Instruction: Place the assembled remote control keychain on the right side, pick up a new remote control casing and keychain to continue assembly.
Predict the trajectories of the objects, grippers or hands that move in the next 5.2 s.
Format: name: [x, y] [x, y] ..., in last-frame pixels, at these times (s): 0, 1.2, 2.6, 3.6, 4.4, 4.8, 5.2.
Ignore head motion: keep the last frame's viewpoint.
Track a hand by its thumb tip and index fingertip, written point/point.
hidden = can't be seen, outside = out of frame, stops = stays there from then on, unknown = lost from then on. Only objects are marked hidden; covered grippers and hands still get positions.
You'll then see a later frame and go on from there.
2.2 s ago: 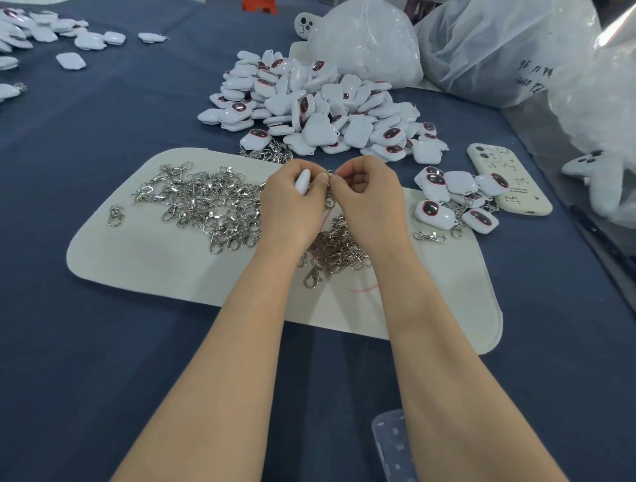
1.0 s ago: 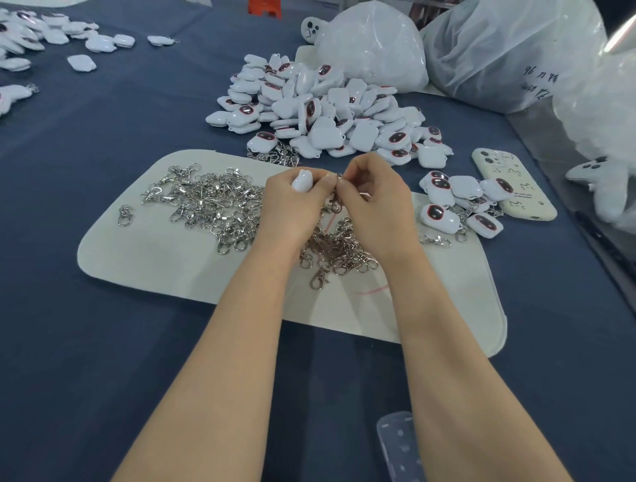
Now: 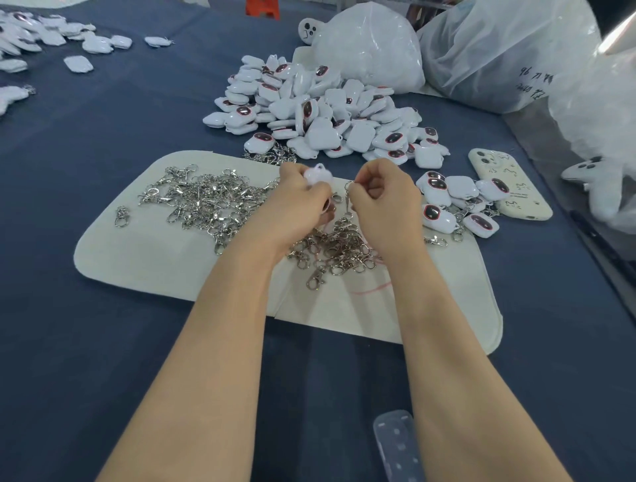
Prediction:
white remote casing with dark red button panel: [317, 178] [315, 191] [309, 193] [306, 192] [303, 187] [314, 190] [306, 188]
silver keychain clasp with ring: [350, 197] [335, 203] [331, 193] [330, 197] [335, 189] stops
left hand: [326, 182]/[320, 174] [327, 189]/[336, 183] [329, 186]/[332, 188] [323, 185]/[326, 188] [309, 167]/[317, 162] [315, 181]/[332, 172] [329, 181]/[333, 182]
right hand: [354, 187]/[354, 181] [350, 197]/[332, 196] [338, 184]/[337, 181] [332, 185]/[334, 185] [344, 177]/[344, 176] [344, 176]/[343, 175] [336, 179]/[339, 177]

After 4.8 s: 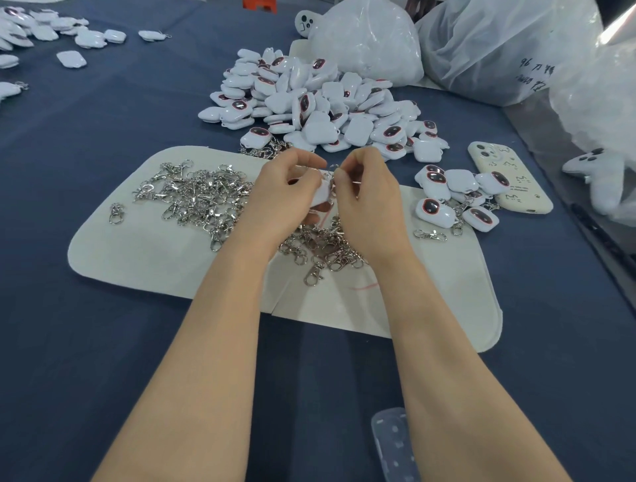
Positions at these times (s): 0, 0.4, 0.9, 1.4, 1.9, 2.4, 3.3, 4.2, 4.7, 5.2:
white remote casing with dark red button panel: [311, 185] [303, 182] [302, 177] [307, 181] [322, 192] [308, 186] [310, 193] [302, 177] [306, 182] [307, 184]
left hand: [312, 176]/[329, 166] [326, 175]/[330, 176] [324, 162]/[328, 166] [330, 171]/[334, 176] [345, 188]/[342, 175] [333, 176]/[338, 181] [320, 174]/[332, 179] [318, 167]/[321, 167] [318, 173]/[320, 173] [319, 176]/[321, 176]
right hand: [342, 170]/[340, 169] [333, 173]/[336, 171] [342, 169]/[331, 162] [339, 168]/[333, 161] [345, 169]/[341, 167] [352, 180]/[335, 168] [331, 173]/[324, 165] [335, 170]/[332, 164] [333, 177]/[330, 169] [331, 182]/[336, 178]

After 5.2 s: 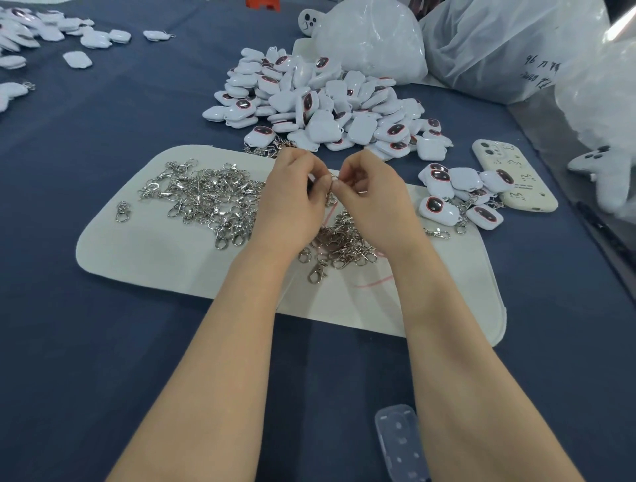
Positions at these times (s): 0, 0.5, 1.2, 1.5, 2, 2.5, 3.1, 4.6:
left hand: [323, 175]/[325, 175] [327, 174]/[329, 176] [323, 171]/[322, 143] [329, 177]/[325, 150] [326, 175]/[326, 167] [311, 170]/[320, 168] [311, 160]/[322, 158] [306, 154]/[310, 167]
right hand: [335, 181]/[339, 176] [338, 182]/[343, 179] [344, 179]/[344, 177] [348, 178]/[345, 177] [345, 185]/[340, 182] [338, 185]/[333, 174] [342, 167]/[336, 171] [335, 172]/[332, 168]

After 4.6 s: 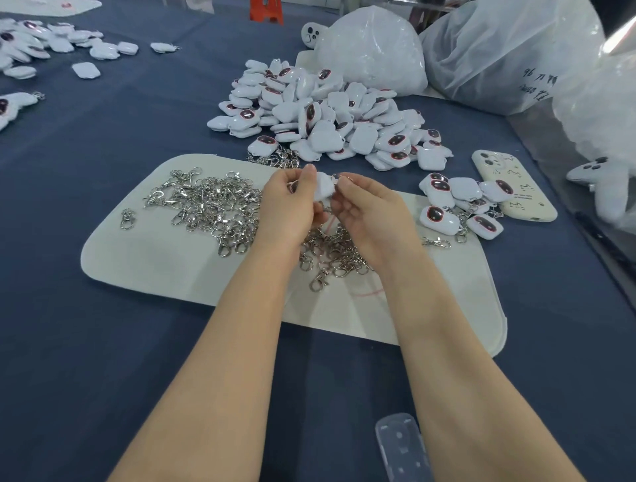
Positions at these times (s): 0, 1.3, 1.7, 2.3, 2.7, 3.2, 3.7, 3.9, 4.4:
silver keychain clasp with ring: [336, 182] [337, 178] [346, 200] [329, 184] [332, 182] [337, 171] [331, 168] [336, 174] [334, 182]
left hand: [309, 164]/[313, 176] [307, 167]/[315, 178] [328, 168]/[328, 171] [299, 161]/[303, 168] [301, 162]/[306, 169] [301, 158]/[304, 167] [303, 160]/[305, 169] [310, 167]/[312, 176] [304, 161]/[303, 170]
right hand: [336, 182]/[334, 178] [334, 178]/[330, 179] [334, 198]/[333, 202] [332, 183]/[328, 183] [328, 189]/[322, 168] [334, 173]/[330, 177] [345, 170]/[327, 164] [352, 166]/[336, 163] [344, 181]/[341, 174]

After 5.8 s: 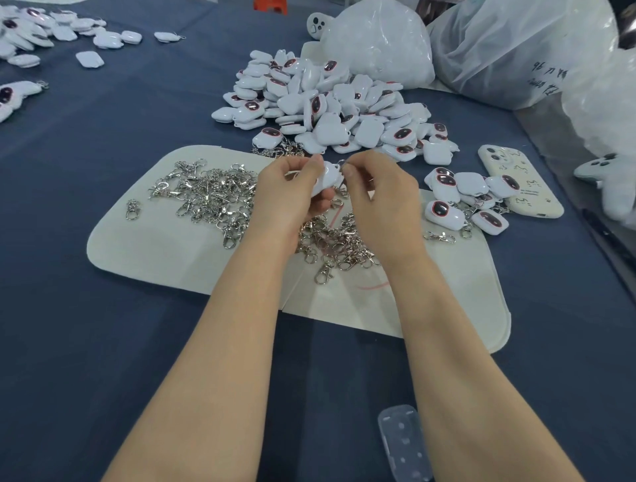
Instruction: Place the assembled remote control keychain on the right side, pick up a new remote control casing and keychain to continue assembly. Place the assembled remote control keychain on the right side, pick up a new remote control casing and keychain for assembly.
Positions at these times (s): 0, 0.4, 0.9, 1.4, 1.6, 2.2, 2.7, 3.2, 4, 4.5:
white remote casing with dark red button panel: [322, 178] [317, 174] [367, 169] [453, 192] stops
silver keychain clasp with ring: [344, 167] [343, 184] hidden hidden hidden hidden hidden hidden hidden hidden
white remote casing with dark red button panel: [399, 135] [399, 135] [399, 135] [399, 135] [399, 135] [357, 139] [313, 169] [299, 171] [325, 178] [329, 179]
silver keychain clasp with ring: hidden hidden hidden hidden hidden hidden [343, 209] [353, 193] [362, 171] [357, 179]
left hand: [318, 154]/[317, 163] [323, 149]/[324, 154] [323, 158]/[320, 143] [374, 156]/[381, 154] [365, 141]/[368, 139] [355, 136]/[362, 153] [311, 171]/[321, 168] [320, 177]/[308, 162] [341, 180]/[339, 168] [352, 170]/[351, 161]
right hand: [349, 165]/[344, 171] [352, 179]/[347, 179] [387, 162]/[386, 159] [405, 162]/[401, 145] [390, 145]/[414, 136] [360, 146]/[355, 141] [350, 213]/[352, 203] [368, 191]/[362, 185] [367, 165]/[361, 166] [355, 172]/[352, 165]

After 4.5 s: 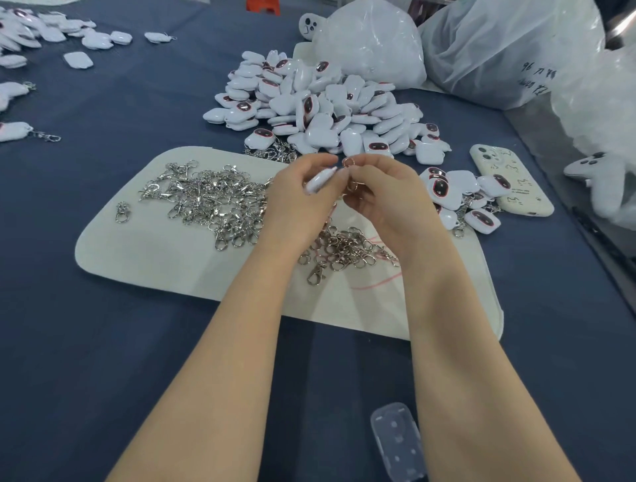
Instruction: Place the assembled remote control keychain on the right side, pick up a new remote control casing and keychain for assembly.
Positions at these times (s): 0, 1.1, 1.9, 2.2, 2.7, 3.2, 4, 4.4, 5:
white remote casing with dark red button panel: [321, 180] [317, 178] [313, 179] [313, 179] [313, 181] [315, 181] [310, 181] [305, 180] [314, 179]
silver keychain clasp with ring: [349, 179] [349, 187] [336, 185] [335, 185] [334, 187] [338, 187] [335, 188] [330, 189] [341, 187]
left hand: [344, 171]/[343, 161] [341, 178]/[345, 178] [330, 175]/[333, 180] [331, 175]/[332, 180] [329, 176]/[332, 182] [330, 177]/[338, 182] [327, 177]/[332, 175] [326, 180]/[335, 177] [336, 186]/[344, 181]
right hand: [347, 172]/[344, 165] [351, 169]/[343, 172] [340, 177]/[339, 176] [339, 178]/[339, 177] [338, 180]/[339, 176] [339, 183]/[340, 179] [335, 181]/[343, 178] [334, 181]/[337, 177] [348, 182]/[351, 176]

